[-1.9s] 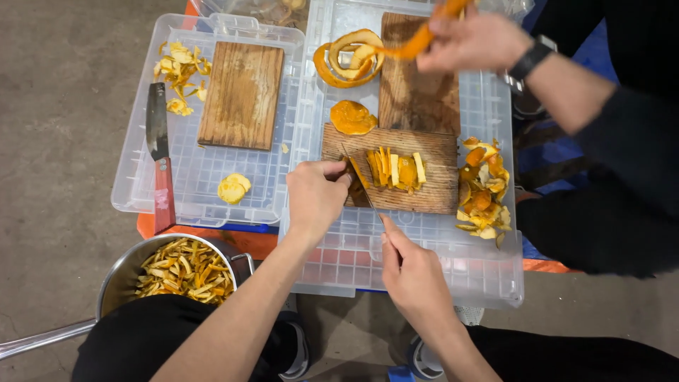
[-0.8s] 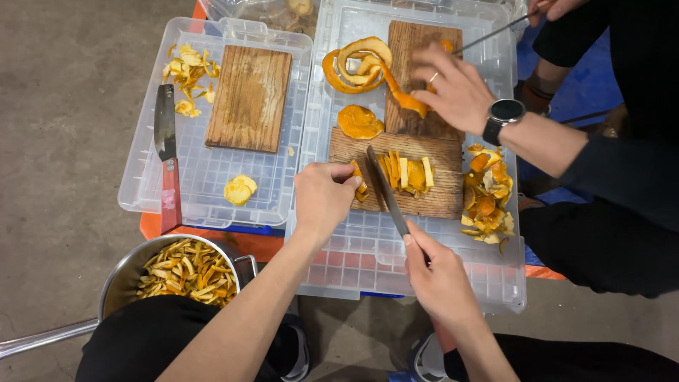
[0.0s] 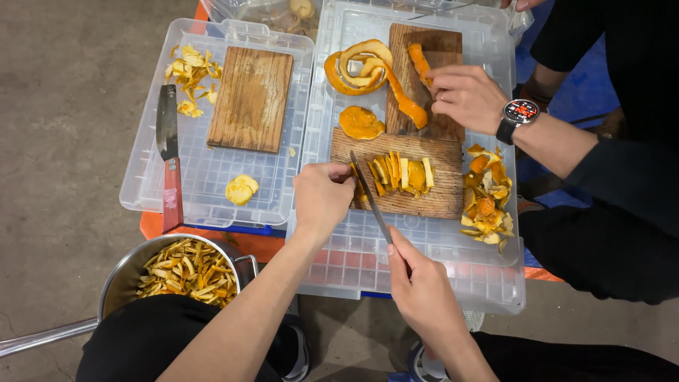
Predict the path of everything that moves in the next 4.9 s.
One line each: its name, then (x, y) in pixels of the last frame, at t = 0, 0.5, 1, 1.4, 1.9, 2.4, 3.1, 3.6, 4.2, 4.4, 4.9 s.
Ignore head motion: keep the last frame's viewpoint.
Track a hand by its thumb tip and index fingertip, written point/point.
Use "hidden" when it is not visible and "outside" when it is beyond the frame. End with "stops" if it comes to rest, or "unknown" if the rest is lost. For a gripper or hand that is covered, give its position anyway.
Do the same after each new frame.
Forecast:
knife with red handle: (385, 231) (380, 227) (377, 221) (386, 230) (383, 229) (404, 258) (385, 222) (396, 222) (453, 241) (449, 240) (439, 246)
large bunch of orange peel strips: (399, 174) (399, 174) (399, 174) (399, 174) (399, 174) (399, 174) (399, 174) (399, 174) (409, 172) (413, 171) (425, 168)
left hand: (348, 179)/(360, 182) (350, 179)/(359, 178) (349, 180)/(357, 177) (353, 179)/(357, 175) (351, 180)/(360, 178) (352, 178)/(357, 174) (353, 178)/(360, 176) (356, 176)/(363, 183) (400, 163)/(380, 145) (420, 157)/(390, 141) (440, 165)/(420, 157)
right hand: (392, 252)/(389, 226) (390, 255)/(386, 227) (384, 247)/(382, 220) (397, 247)/(393, 227) (394, 254)/(392, 229) (413, 283)/(409, 258) (392, 241)/(387, 220) (405, 235)/(392, 223) (468, 247)/(451, 237) (461, 245)/(442, 243) (450, 246)/(431, 243)

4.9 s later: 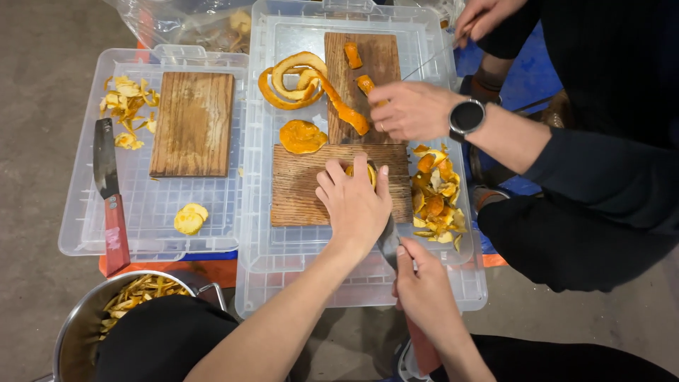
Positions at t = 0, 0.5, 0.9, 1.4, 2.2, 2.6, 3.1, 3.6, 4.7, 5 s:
knife with red handle: (390, 250) (378, 258) (367, 262) (302, 295) (80, 372) (281, 277) (423, 255) (438, 215) (433, 210) (439, 222)
large bunch of orange peel strips: (365, 175) (362, 181) (347, 180) (256, 182) (39, 365) hidden hidden hidden hidden hidden
round orange peel piece: (302, 137) (302, 137) (302, 137) (302, 137) (302, 137) (302, 137) (302, 137) (308, 135) (324, 168) (324, 172)
left hand: (382, 169)/(364, 163) (373, 179)/(370, 165) (358, 178)/(355, 163) (271, 174)/(262, 159) (35, 351)/(55, 336) (95, 365)/(98, 353) (93, 289)/(98, 284) (323, 158)/(303, 135) (331, 211)/(320, 160) (325, 237)/(303, 137)
right hand: (400, 250)/(383, 249) (387, 256)/(368, 261) (377, 260)/(359, 265) (307, 282)/(296, 310) (54, 365)/(78, 381) (277, 269)/(270, 287) (430, 265)/(406, 250) (443, 245)/(433, 212) (430, 229)/(425, 210) (438, 233)/(433, 230)

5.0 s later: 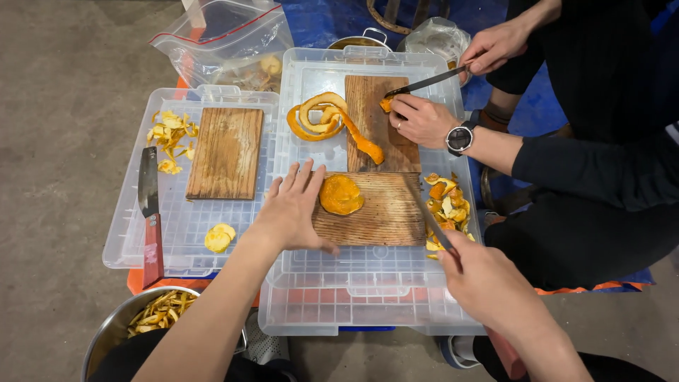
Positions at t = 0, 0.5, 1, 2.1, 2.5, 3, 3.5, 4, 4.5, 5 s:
knife with red handle: (446, 244) (448, 248) (449, 252) (439, 252) (427, 253) (416, 277) (409, 277) (406, 274) (399, 275) (397, 271)
round orange peel piece: (341, 194) (341, 194) (348, 209) (358, 217) (354, 216) (342, 209) stops
left hand: (340, 257)/(322, 166) (330, 260)/(324, 180) (343, 230)/(353, 205) (360, 242)/(358, 218) (361, 238)/(354, 218) (350, 230)/(342, 203) stops
right hand: (445, 255)/(440, 252) (446, 261)/(447, 257) (447, 266)/(447, 263) (438, 268)/(440, 246) (426, 267)/(428, 241) (418, 291)/(412, 264) (414, 294)/(409, 266) (413, 294)/(408, 268) (405, 297)/(402, 271) (402, 291)/(397, 269)

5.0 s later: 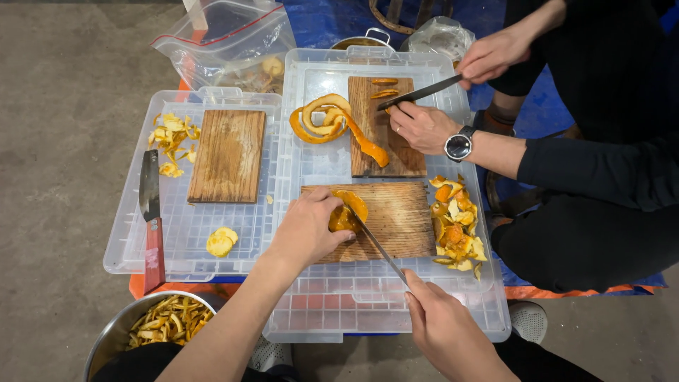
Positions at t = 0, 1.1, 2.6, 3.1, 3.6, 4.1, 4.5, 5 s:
knife with red handle: (402, 276) (444, 293) (405, 266) (410, 269) (445, 263) (431, 281) (434, 273) (432, 272)
round orange peel piece: (345, 212) (327, 226) stops
small bunch of orange peel slices: hidden (351, 203) (370, 208) (373, 206) (377, 204) (377, 204) (378, 213) (377, 214)
left hand: (352, 235)/(342, 203) (355, 215)/(329, 195) (355, 221)/(350, 221) (356, 224)/(350, 217) (368, 208)/(366, 203) (374, 201)/(378, 201) (373, 212)/(376, 216) (380, 225)/(381, 209)
right hand: (408, 297)/(403, 273) (450, 305)/(433, 280) (410, 284)/(407, 259) (414, 280)/(404, 256) (453, 282)/(435, 266) (435, 295)/(424, 300) (438, 284)/(432, 264) (436, 282)/(427, 266)

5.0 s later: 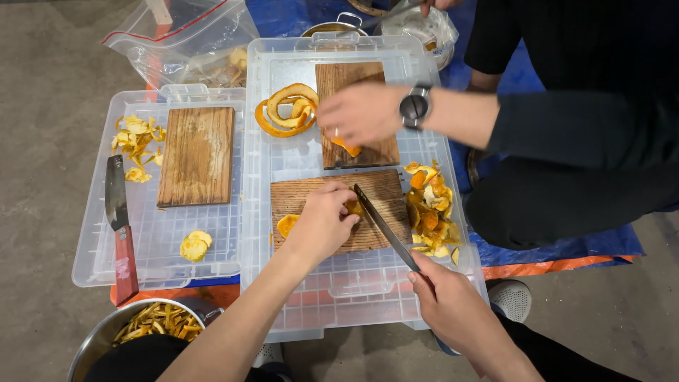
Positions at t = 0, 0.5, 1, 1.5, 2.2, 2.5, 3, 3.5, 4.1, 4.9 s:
knife with red handle: (410, 262) (408, 262) (398, 255) (398, 254) (395, 255) (396, 257) (397, 258) (395, 261) (389, 256) (406, 267)
left hand: (357, 218)/(357, 201) (340, 214)/(345, 221) (333, 218)/(343, 226) (336, 218)/(346, 224) (338, 219)/(354, 209) (336, 220)/(351, 213) (336, 220)/(349, 218) (336, 220)/(346, 222) (341, 220)/(350, 219) (335, 218)/(345, 226)
right hand: (413, 273)/(405, 256) (413, 279)/(412, 254) (405, 281)/(400, 252) (403, 278)/(400, 253) (399, 268)/(399, 246) (400, 274)/(397, 250) (401, 277)/(401, 249) (398, 277)/(393, 251) (391, 269)/(391, 244) (411, 280)/(404, 273)

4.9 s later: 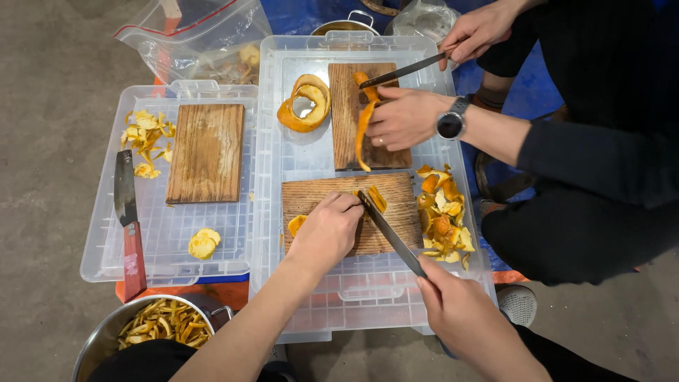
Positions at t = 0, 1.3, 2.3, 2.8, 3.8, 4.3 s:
knife with red handle: (416, 267) (423, 271) (435, 256) (427, 261) (412, 267) (411, 267)
left hand: (345, 216)/(354, 225) (352, 203)/(354, 201) (340, 201)/(343, 192) (339, 202)/(334, 182) (386, 204)/(374, 192) (383, 207)/(375, 191)
right hand: (421, 281)/(413, 274) (428, 282)/(417, 265) (442, 269)/(434, 253) (434, 271)/(421, 256) (420, 272)/(401, 269) (417, 274)/(401, 277)

